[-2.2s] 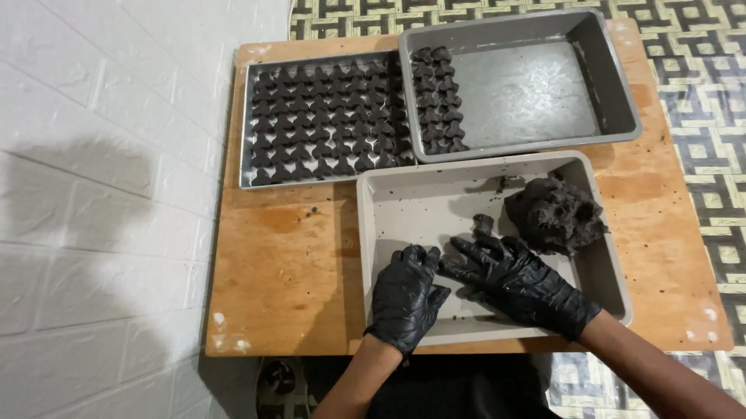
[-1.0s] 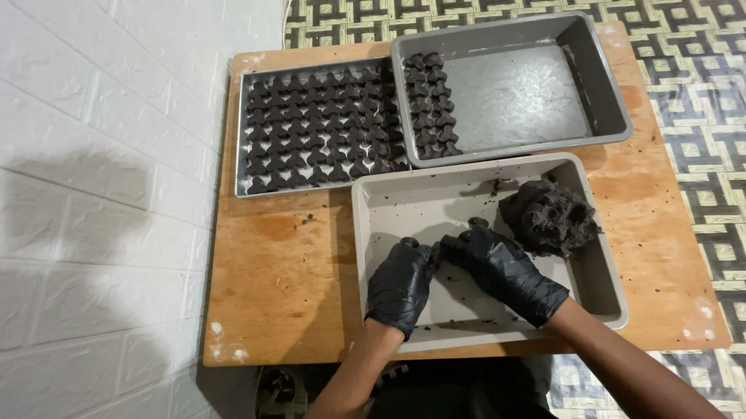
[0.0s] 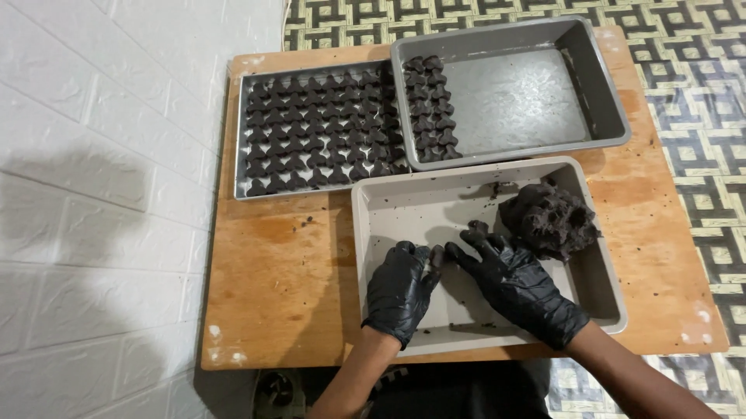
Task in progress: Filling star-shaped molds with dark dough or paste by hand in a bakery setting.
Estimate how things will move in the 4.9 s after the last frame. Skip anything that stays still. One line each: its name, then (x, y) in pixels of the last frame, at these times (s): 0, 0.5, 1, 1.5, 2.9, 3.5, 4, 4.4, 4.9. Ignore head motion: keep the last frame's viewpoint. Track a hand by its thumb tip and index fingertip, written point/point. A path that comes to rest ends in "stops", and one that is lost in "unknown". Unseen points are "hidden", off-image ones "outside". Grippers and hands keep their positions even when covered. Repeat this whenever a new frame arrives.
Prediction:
left hand: (440, 270)/(430, 246) (435, 275)/(420, 244) (436, 277)/(414, 240) (434, 270)/(428, 248) (430, 268)/(435, 241) (437, 267)/(433, 234) (440, 272)/(434, 241) stops
right hand: (467, 273)/(447, 245) (451, 282)/(435, 246) (449, 286)/(431, 249) (441, 277)/(435, 236) (448, 263)/(453, 249) (452, 262)/(440, 240) (460, 266)/(438, 254) (446, 264)/(436, 242) (459, 262)/(445, 257)

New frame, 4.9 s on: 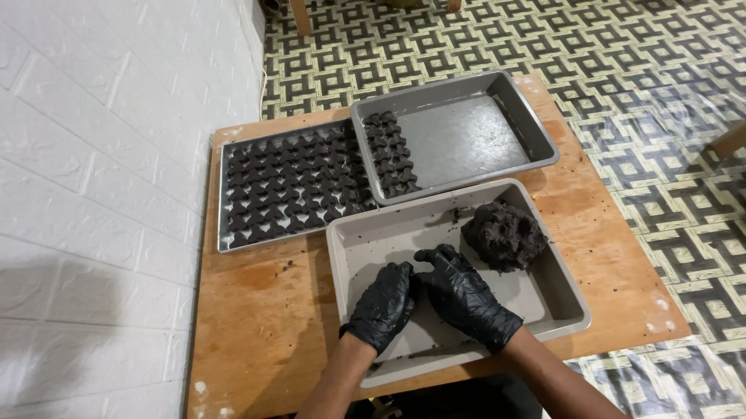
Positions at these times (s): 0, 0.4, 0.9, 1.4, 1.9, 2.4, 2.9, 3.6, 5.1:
small star-shaped mold: (414, 276) (414, 278) (415, 274) (415, 274) (415, 275) (367, 252) (367, 250) (364, 252) (403, 279)
star-shaped dark dough piece: hidden hidden hidden hidden hidden (412, 284) (406, 283) (424, 160) (433, 180)
left hand: (418, 295)/(407, 267) (418, 293)/(407, 266) (416, 293)/(405, 267) (416, 296)/(408, 268) (414, 293)/(410, 264) (376, 256)/(364, 239) (374, 255)/(365, 241) (373, 255)/(361, 239) (405, 294)/(405, 268)
right hand: (426, 279)/(412, 276) (419, 286)/(408, 271) (425, 281)/(409, 276) (421, 284)/(413, 264) (419, 283)/(408, 273) (428, 283)/(402, 267) (424, 279)/(402, 279) (427, 166)/(418, 162) (451, 254)/(441, 232)

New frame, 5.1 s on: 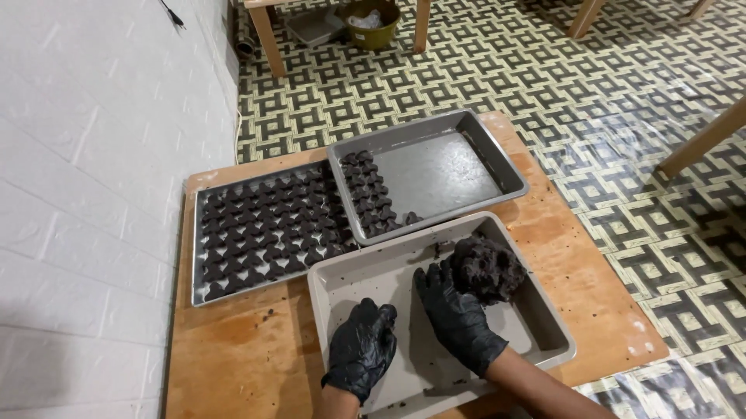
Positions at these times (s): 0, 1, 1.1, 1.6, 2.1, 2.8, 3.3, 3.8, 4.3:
small star-shaped mold: (388, 319) (394, 324) (395, 323) (393, 325) (393, 325) (393, 328) (396, 329) (395, 328) (402, 333)
small wad of dark dough: hidden hidden hidden hidden hidden hidden (484, 306) (479, 317) (452, 338)
left hand: (391, 334)/(389, 307) (398, 332)/(397, 310) (398, 331)/(398, 312) (397, 330)/(398, 311) (398, 333)/(397, 310) (396, 330)/(401, 315) (400, 335)/(404, 316) (400, 334)/(401, 314) (406, 343)/(403, 318)
right hand: (435, 290)/(423, 269) (478, 335)/(451, 309) (485, 332)/(448, 302) (469, 323)/(453, 303) (501, 303)/(492, 292) (494, 320)/(484, 301) (501, 334)/(477, 310) (477, 341)/(463, 317) (459, 345)/(444, 316)

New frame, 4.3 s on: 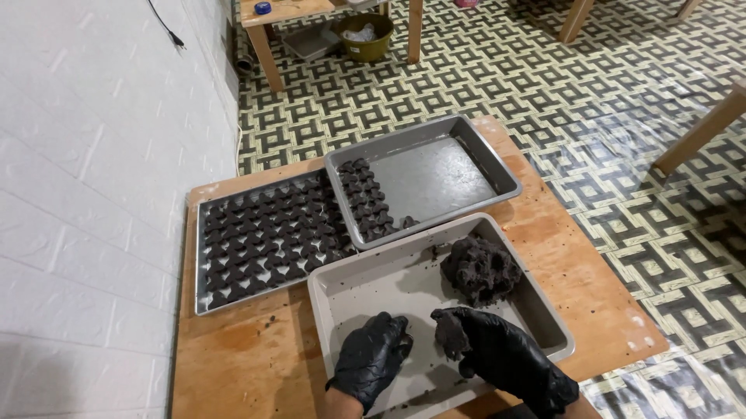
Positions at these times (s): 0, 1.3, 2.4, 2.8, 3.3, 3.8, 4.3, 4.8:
small star-shaped mold: (402, 334) (406, 334) (413, 330) (419, 327) (412, 338) (406, 341) (403, 335) (406, 340)
small wad of dark dough: (450, 335) (412, 334) (419, 328) (424, 325) (416, 338) (413, 337) stops
left hand: (407, 344)/(403, 319) (418, 349)/(410, 325) (414, 342)/(413, 322) (424, 340)/(401, 346) (412, 340)/(419, 332) (408, 348)/(413, 330) (416, 353)/(404, 321) (409, 346)/(407, 335)
right hand: (457, 341)/(442, 314) (413, 323)/(416, 312) (421, 316)/(414, 319) (435, 314)/(425, 321) (417, 350)/(415, 333) (409, 334)/(410, 333) (414, 327)/(404, 314) (408, 334)/(405, 317)

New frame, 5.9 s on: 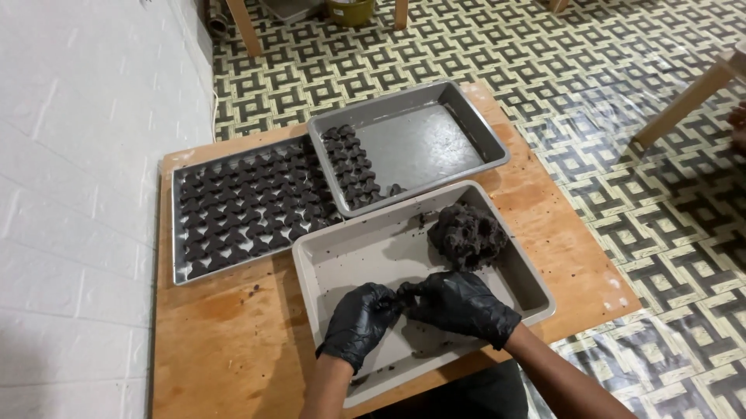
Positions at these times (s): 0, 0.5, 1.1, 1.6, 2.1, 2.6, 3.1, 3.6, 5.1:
small wad of dark dough: (406, 296) (402, 297) (402, 299) (401, 295) (401, 299) (403, 297) (403, 296) (407, 301) (419, 286)
left hand: (398, 306)/(396, 304) (397, 301)/(397, 298) (395, 300)/(396, 300) (395, 308)/(392, 304) (400, 307)/(393, 304) (402, 308)/(394, 306) (402, 305)/(401, 293) (396, 309)/(392, 301) (399, 300)/(400, 285)
right hand: (408, 309)/(410, 305) (411, 303)/(409, 299) (405, 306)/(398, 302) (413, 312)/(407, 293) (415, 322)/(408, 302) (414, 321)/(409, 293) (412, 317)/(408, 298) (408, 320)/(411, 296) (420, 293)/(412, 268)

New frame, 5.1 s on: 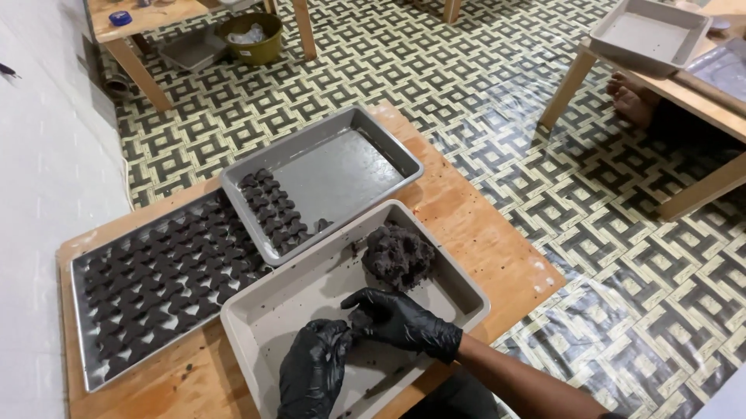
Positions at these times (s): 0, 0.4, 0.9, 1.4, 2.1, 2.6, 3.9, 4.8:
small star-shaped mold: (351, 327) (354, 317) (357, 319) (360, 329) (346, 332) (351, 332) (348, 339) (335, 348)
small wad of dark dough: (358, 322) hidden hidden hidden hidden hidden (349, 334) (338, 352)
left hand: (344, 340)/(342, 324) (353, 329)/(346, 316) (349, 333)/(352, 308) (352, 341)/(354, 324) (347, 350)/(338, 322) (351, 338)/(349, 328) (350, 333)/(337, 351) (308, 336)/(328, 330)
right hand: (356, 332)/(344, 307) (362, 320)/(349, 316) (369, 316)/(347, 287) (372, 327)/(345, 297) (352, 344)/(347, 328) (351, 340)/(360, 339) (363, 309)/(366, 299) (358, 315)/(352, 314)

